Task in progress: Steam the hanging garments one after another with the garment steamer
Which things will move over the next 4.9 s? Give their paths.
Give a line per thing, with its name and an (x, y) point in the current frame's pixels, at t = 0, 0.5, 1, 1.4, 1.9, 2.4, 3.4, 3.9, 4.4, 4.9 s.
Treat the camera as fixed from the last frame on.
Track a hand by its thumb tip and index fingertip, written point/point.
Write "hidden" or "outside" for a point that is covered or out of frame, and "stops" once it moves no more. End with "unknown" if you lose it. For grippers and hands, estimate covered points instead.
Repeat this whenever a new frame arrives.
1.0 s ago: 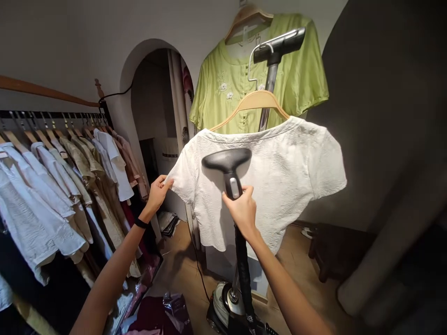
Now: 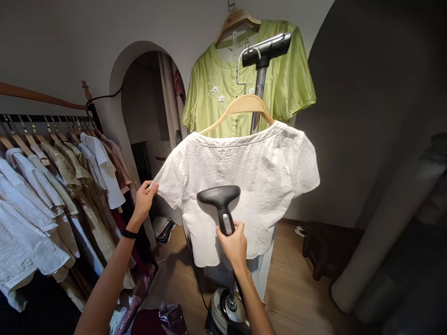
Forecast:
black garment steamer head: (220, 201) (236, 186) (215, 196) (187, 169) (192, 200) (205, 182) (217, 205) (196, 168) (210, 187) (253, 180)
white embroidered blouse on wooden hanger: (234, 184) (241, 184) (236, 181) (234, 178) (237, 180) (231, 184) (229, 181) (238, 180) (232, 178) (221, 185)
left hand: (158, 184)/(157, 185) (162, 184)/(160, 184) (150, 188)/(153, 188) (147, 188)/(151, 189) (143, 186)/(147, 188) (144, 180)/(148, 183) (163, 176)/(163, 175) (161, 176)/(165, 174) (161, 178)/(162, 175) (165, 174)/(164, 171)
right hand: (220, 226)/(231, 225) (231, 213)/(247, 213) (214, 221)/(227, 219) (189, 200)/(201, 193) (194, 225)/(203, 222) (204, 208)/(214, 204) (216, 227)/(226, 225) (196, 197)/(207, 192) (209, 213)/(220, 211) (247, 208)/(262, 208)

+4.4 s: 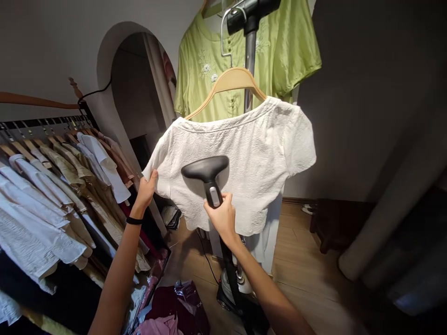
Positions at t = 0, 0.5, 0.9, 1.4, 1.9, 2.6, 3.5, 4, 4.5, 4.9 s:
black garment steamer head: (207, 174) (251, 163) (271, 151) (260, 174) (255, 201) (256, 203) (261, 217) (263, 215) (263, 208) (248, 212)
white embroidered blouse on wooden hanger: (229, 163) (220, 171) (218, 168) (222, 175) (222, 169) (221, 171) (209, 172) (207, 170) (219, 164) (237, 159)
left hand: (157, 170)/(159, 167) (161, 165)/(161, 162) (163, 165)/(161, 163) (173, 173)/(162, 168) (171, 173)/(163, 167) (173, 174)/(165, 168) (172, 174)/(160, 169) (175, 176)/(162, 169) (176, 177)/(163, 172) (190, 197)/(183, 196)
right hand: (208, 200)/(219, 196) (246, 191)/(262, 190) (266, 182)/(286, 179) (265, 201)/(278, 197) (260, 226)/(270, 223) (258, 226)/(267, 223) (268, 240)/(275, 239) (271, 240)/(277, 238) (270, 231)/(277, 228) (255, 235)/(263, 231)

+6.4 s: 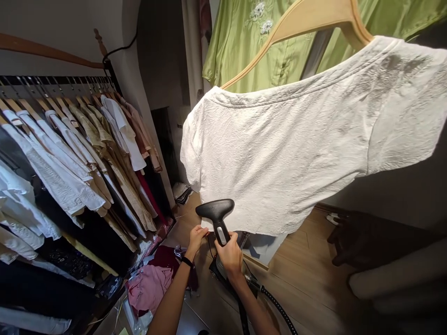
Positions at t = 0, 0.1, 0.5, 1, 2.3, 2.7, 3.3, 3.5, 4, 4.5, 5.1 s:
black garment steamer head: (217, 214) (217, 214) (222, 185) (223, 220) (246, 220) (247, 219) (254, 181) (243, 214) (294, 178) (287, 202) (294, 205)
white embroidered blouse on wooden hanger: (279, 149) (279, 150) (278, 148) (279, 151) (246, 153) (246, 156) (255, 151) (250, 154) (245, 159) (240, 157) (245, 153)
left hand: (208, 228)/(208, 229) (208, 229)/(207, 230) (209, 230)/(208, 232) (206, 230)/(207, 232) (203, 230)/(201, 229) (202, 229)/(201, 228) (205, 231)/(204, 230) (206, 232)/(204, 231) (204, 233)/(202, 232) (204, 232)/(201, 231) (237, 224)/(234, 228)
right hand: (218, 238)/(226, 235) (218, 238)/(226, 235) (219, 215)/(230, 211) (221, 243)/(231, 241) (242, 242)/(253, 243) (245, 242)/(256, 242) (250, 211)/(265, 211) (245, 238)/(256, 237) (281, 203)/(302, 205) (282, 227)/(298, 229) (291, 233)/(307, 233)

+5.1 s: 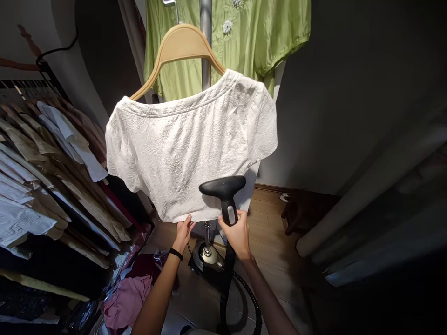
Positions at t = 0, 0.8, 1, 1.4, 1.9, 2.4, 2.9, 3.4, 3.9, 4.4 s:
black garment steamer head: (224, 192) (218, 217) (219, 200) (218, 211) (217, 186) (223, 218) (236, 216) (250, 221) (245, 218) (230, 193)
white embroidered blouse on wooden hanger: (192, 152) (179, 156) (174, 154) (170, 156) (170, 154) (163, 157) (163, 157) (165, 151) (171, 150) (164, 151)
left hand: (192, 216)/(190, 220) (183, 227)/(182, 225) (181, 227)/(180, 226) (178, 229)/(177, 228) (178, 230)/(177, 229) (180, 232)/(181, 232) (233, 177)/(217, 182) (212, 167)/(204, 175) (213, 165)/(209, 168) (204, 173)/(203, 176)
right hand: (221, 215)/(234, 213) (219, 237)/(228, 234) (219, 222)/(229, 219) (220, 233)/(228, 230) (222, 213)/(231, 208) (226, 241)/(233, 238) (237, 241)/(246, 239) (250, 245)/(259, 245) (244, 241)/(253, 240) (233, 220)/(242, 216)

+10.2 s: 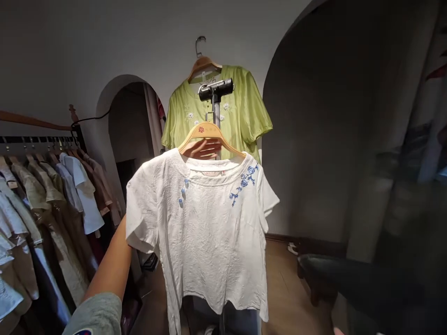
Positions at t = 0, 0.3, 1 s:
white embroidered blouse on wooden hanger: hidden (201, 227) (204, 219)

